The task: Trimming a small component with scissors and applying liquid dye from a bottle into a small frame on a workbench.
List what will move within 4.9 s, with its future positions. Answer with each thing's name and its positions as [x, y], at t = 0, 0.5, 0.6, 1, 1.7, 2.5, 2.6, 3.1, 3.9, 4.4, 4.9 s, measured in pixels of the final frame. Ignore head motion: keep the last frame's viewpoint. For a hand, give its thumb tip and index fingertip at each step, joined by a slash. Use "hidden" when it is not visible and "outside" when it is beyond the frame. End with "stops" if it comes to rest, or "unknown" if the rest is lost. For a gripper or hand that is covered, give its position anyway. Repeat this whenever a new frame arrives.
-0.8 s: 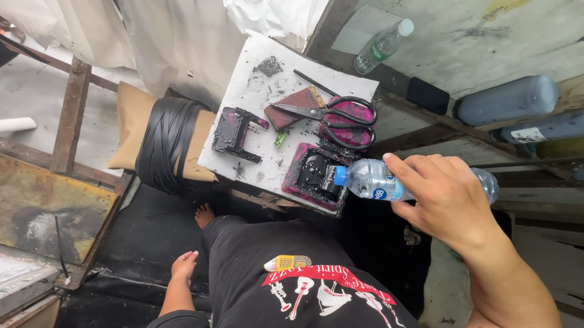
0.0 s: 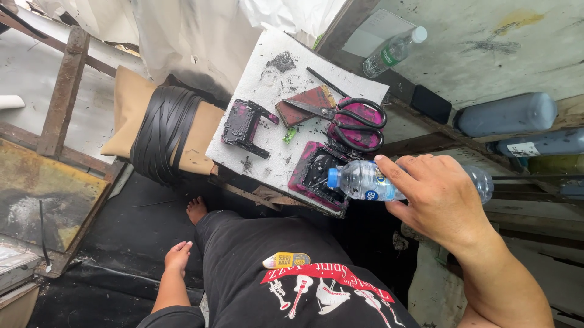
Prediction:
clear water bottle with blue cap: [409, 181] [424, 179] [424, 178] [417, 178] [433, 155] [434, 60] stops
thin dark stirring stick: hidden hidden hidden hidden [335, 154] [335, 154] [335, 154] [330, 158] [340, 153] [355, 151] [331, 168]
left hand: [191, 242]/[187, 242] [189, 242]/[185, 242] [189, 242]/[184, 242] [189, 240]/[184, 240] [189, 240]/[184, 240] [184, 265]/[179, 267] [185, 269]/[181, 270] [184, 237]/[179, 236] [189, 249]/[186, 249] stops
right hand: [394, 198]/[381, 162] [409, 184]/[395, 157] [409, 185]/[395, 157] [401, 190]/[390, 158] [413, 174]/[444, 133] [421, 63]/[453, 59] [417, 70]/[452, 67] [364, 171]/[366, 164] [375, 161]/[374, 160] [382, 155]/[386, 151] [354, 170]/[355, 168]

